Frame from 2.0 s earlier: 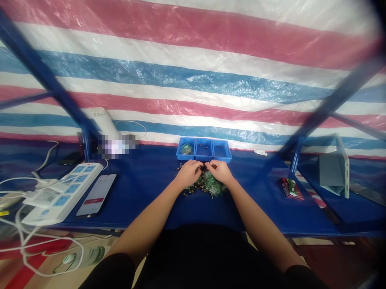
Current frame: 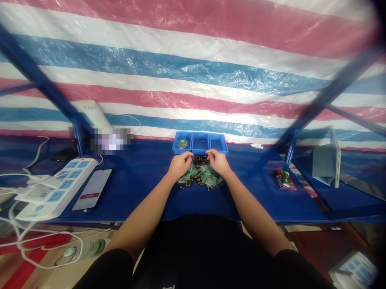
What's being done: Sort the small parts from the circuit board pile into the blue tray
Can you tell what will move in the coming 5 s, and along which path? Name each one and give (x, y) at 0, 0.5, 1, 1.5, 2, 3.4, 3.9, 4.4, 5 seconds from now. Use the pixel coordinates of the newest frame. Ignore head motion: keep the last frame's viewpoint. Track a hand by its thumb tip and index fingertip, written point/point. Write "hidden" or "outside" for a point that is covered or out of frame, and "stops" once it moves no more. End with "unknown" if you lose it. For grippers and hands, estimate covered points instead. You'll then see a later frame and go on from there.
right hand: (209, 153)/(206, 154) (204, 163)/(202, 162) (203, 163)/(203, 164) (203, 163)/(203, 164) (206, 156)/(205, 158) (200, 159)/(198, 157) stops

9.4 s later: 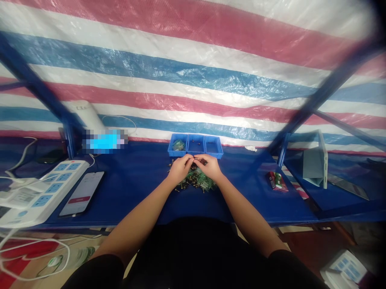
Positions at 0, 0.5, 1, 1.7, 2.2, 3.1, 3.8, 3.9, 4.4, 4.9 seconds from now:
right hand: (196, 161)/(194, 157) (196, 160)/(194, 158) (196, 162)/(194, 157) (196, 162)/(193, 158) (197, 160)/(194, 158) (197, 159)/(195, 158) (200, 155)/(200, 154) (201, 154)/(200, 149) (199, 166)/(197, 163) (198, 165)/(195, 161)

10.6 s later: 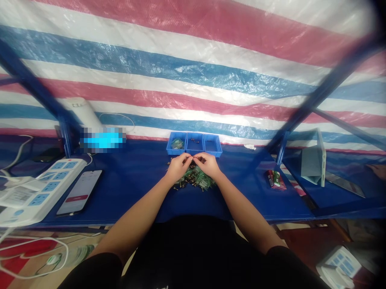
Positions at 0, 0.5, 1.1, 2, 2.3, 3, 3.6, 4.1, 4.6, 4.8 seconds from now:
small black electronic part: (193, 157) (193, 156) (193, 155) (193, 154) (203, 149) hidden hidden hidden hidden hidden
right hand: (195, 159)/(193, 158) (195, 158)/(194, 159) (196, 156)/(194, 155) (197, 156)/(196, 154) (205, 150)/(204, 148) (211, 155)/(209, 155) (208, 159)/(209, 160) (217, 144)/(217, 147) stops

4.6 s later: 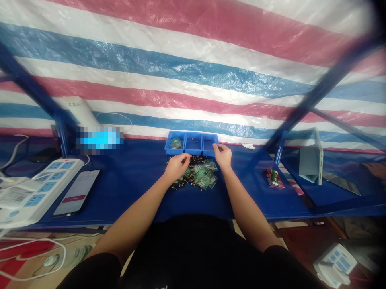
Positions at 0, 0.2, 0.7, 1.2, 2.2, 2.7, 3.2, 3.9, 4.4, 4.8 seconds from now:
left hand: (189, 159)/(191, 158) (189, 159)/(191, 157) (189, 159)/(192, 157) (173, 150)/(174, 148) (190, 157)/(191, 154) (190, 158)/(190, 158) (190, 158)/(191, 156) (190, 158)/(191, 155) (190, 158)/(191, 158) (189, 158)/(191, 158)
right hand: (215, 144)/(215, 146) (216, 144)/(214, 145) (215, 144)/(213, 146) (214, 145)/(213, 146) (195, 157)/(193, 156) stops

